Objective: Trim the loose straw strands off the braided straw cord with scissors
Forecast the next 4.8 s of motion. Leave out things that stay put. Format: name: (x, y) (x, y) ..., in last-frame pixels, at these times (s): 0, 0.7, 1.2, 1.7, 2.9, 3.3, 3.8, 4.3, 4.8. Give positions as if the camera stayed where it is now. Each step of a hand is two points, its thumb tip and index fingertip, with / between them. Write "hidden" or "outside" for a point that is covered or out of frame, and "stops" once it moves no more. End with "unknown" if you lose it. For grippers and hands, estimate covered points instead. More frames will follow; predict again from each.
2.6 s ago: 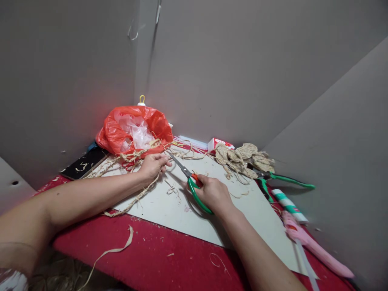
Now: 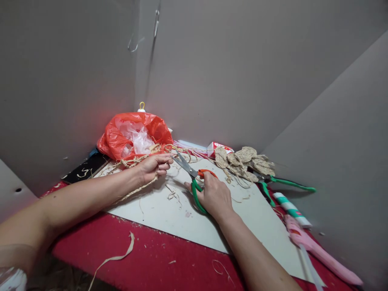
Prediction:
green and orange scissors: (194, 175) (195, 172) (193, 173) (193, 175) (194, 176) (191, 176) (193, 176) (205, 170) (213, 168)
braided straw cord: (152, 181) (154, 185) (153, 185) (153, 185) (149, 180) (145, 183) (140, 183) (144, 191) (160, 198)
left hand: (171, 162)/(170, 158) (175, 162)/(172, 163) (173, 161)/(171, 161) (173, 161)/(170, 160) (174, 160)/(175, 158) (172, 159)/(173, 155) (177, 164)/(175, 158) (185, 172)/(184, 168) (190, 191)/(189, 194)
right hand: (193, 182)/(200, 178) (193, 180)/(202, 176) (191, 181)/(199, 177) (191, 182)/(198, 179) (191, 185)/(197, 180) (191, 184)/(199, 180) (193, 183)/(200, 183) (193, 174)/(198, 178) (194, 175)/(203, 174)

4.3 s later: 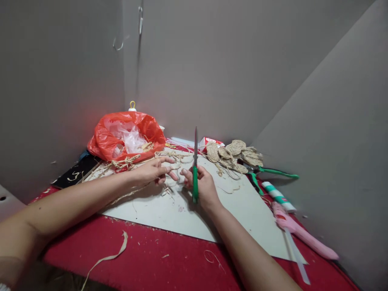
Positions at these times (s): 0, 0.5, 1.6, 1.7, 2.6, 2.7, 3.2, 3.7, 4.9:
green and orange scissors: (195, 166) (202, 163) (177, 175) (177, 175) (179, 173) (179, 173) (180, 174) (187, 170) (185, 172)
braided straw cord: (136, 190) (152, 196) (139, 192) (139, 192) (143, 187) (143, 185) (142, 184) (144, 188) (144, 187)
left hand: (175, 169)/(175, 165) (181, 187)/(180, 190) (157, 159)/(157, 161) (157, 161)/(158, 160) (158, 162)/(157, 159) (158, 160)/(158, 160) (157, 158)/(158, 159) (166, 165)/(166, 164) (166, 169)/(165, 166)
right hand: (184, 170)/(189, 174) (185, 171)/(193, 170) (175, 182)/(184, 178) (176, 182)/(186, 178) (179, 180)/(189, 178) (178, 181)/(189, 179) (178, 181)/(189, 181) (183, 176)/(193, 180) (183, 180)/(191, 176)

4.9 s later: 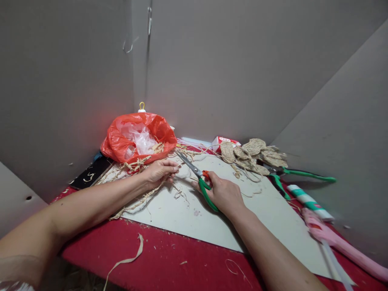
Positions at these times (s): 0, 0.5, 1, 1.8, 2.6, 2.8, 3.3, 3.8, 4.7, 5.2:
green and orange scissors: (199, 174) (197, 174) (197, 173) (197, 175) (205, 171) (202, 174) (211, 167) (225, 163) (198, 173) (198, 175)
braided straw cord: (157, 188) (157, 185) (160, 190) (158, 188) (153, 190) (152, 191) (153, 201) (153, 200) (147, 194) (148, 193)
left hand: (180, 171)/(178, 168) (174, 165)/(172, 164) (179, 168)/(184, 171) (178, 166)/(177, 167) (178, 165)/(174, 166) (178, 166)/(175, 165) (191, 184)/(188, 182) (192, 185)/(193, 188) (173, 166)/(178, 168) (174, 164)/(178, 163)
right hand: (197, 182)/(205, 178) (195, 182)/(204, 177) (197, 182)/(206, 178) (197, 181)/(206, 179) (202, 178)/(211, 180) (199, 181)/(208, 180) (196, 173)/(204, 178) (203, 173)/(211, 172) (194, 182)/(204, 177) (195, 182)/(205, 181)

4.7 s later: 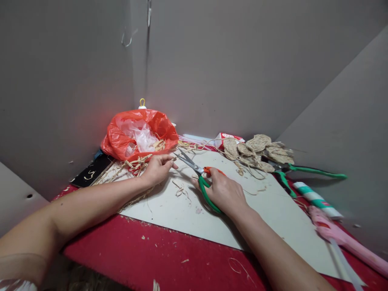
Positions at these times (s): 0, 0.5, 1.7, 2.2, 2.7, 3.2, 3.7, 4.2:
green and orange scissors: (199, 171) (199, 172) (197, 173) (197, 174) (195, 175) (215, 162) (237, 158) (263, 155)
braided straw cord: (147, 192) (148, 191) (149, 188) (149, 189) (147, 189) (154, 194) (158, 185) (171, 159)
left hand: (174, 163)/(179, 165) (175, 161)/(179, 160) (173, 163)/(174, 162) (175, 164)/(175, 166) (174, 165)/(174, 169) (190, 175)/(189, 176) (188, 180)/(190, 181) (172, 161)/(177, 152)
right hand: (196, 179)/(206, 175) (197, 179)/(208, 179) (195, 182)/(206, 178) (196, 182)/(207, 179) (195, 183)/(206, 181) (197, 171)/(204, 174) (211, 165)/(223, 167) (229, 159)/(242, 162)

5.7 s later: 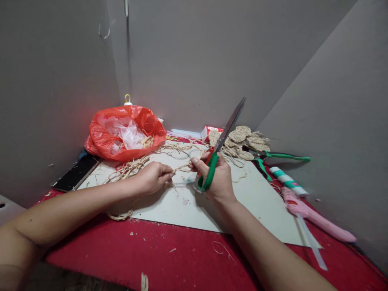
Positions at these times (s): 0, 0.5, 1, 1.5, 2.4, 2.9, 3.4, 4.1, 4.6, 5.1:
green and orange scissors: (216, 150) (217, 149) (212, 150) (207, 152) (187, 163) (188, 163) (187, 163) (186, 166) (193, 162) (200, 156)
braided straw cord: (141, 174) (141, 195) (145, 192) (154, 191) (135, 169) (133, 171) (134, 171) (134, 169) (142, 175) (151, 201)
left hand: (175, 177)/(172, 188) (184, 189)/(193, 192) (178, 178)/(183, 175) (179, 177)/(178, 178) (159, 156)/(161, 150) (160, 155)/(159, 152) (160, 155)/(156, 154) (159, 153)/(155, 153) (162, 155)/(161, 152) (171, 182)/(179, 175)
right hand: (192, 158)/(204, 159) (193, 160)/(204, 159) (193, 160)/(203, 159) (189, 161)/(197, 163) (187, 171)/(194, 164) (189, 169)/(195, 163) (188, 171)/(194, 167) (186, 172)/(193, 170) (188, 169)/(198, 174) (181, 166)/(186, 169)

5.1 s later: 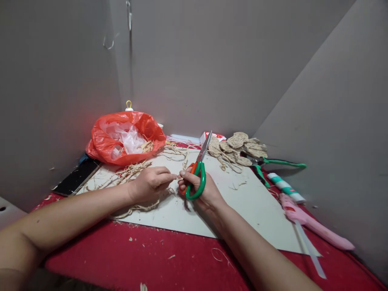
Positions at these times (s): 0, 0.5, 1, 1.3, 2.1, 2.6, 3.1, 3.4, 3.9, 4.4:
green and orange scissors: (199, 162) (203, 158) (199, 161) (182, 172) (186, 169) (183, 170) (183, 171) (182, 171) (190, 167) (184, 170)
braided straw cord: (150, 206) (156, 201) (145, 194) (141, 193) (143, 191) stops
left hand: (170, 187)/(178, 180) (179, 179)/(180, 186) (167, 166)/(166, 171) (160, 162)/(161, 166) (161, 159)/(161, 162) (161, 159)/(162, 162) (161, 159)/(162, 159) (160, 159)/(160, 162) (162, 159)/(164, 162) (162, 160)/(164, 162)
right hand: (180, 171)/(186, 174) (182, 169)/(193, 169) (187, 167)/(195, 173) (183, 182)/(187, 174) (185, 178)/(193, 168) (185, 179)/(191, 172) (184, 179)/(189, 173) (183, 179)/(189, 172) (186, 174)/(194, 179) (184, 178)/(192, 174)

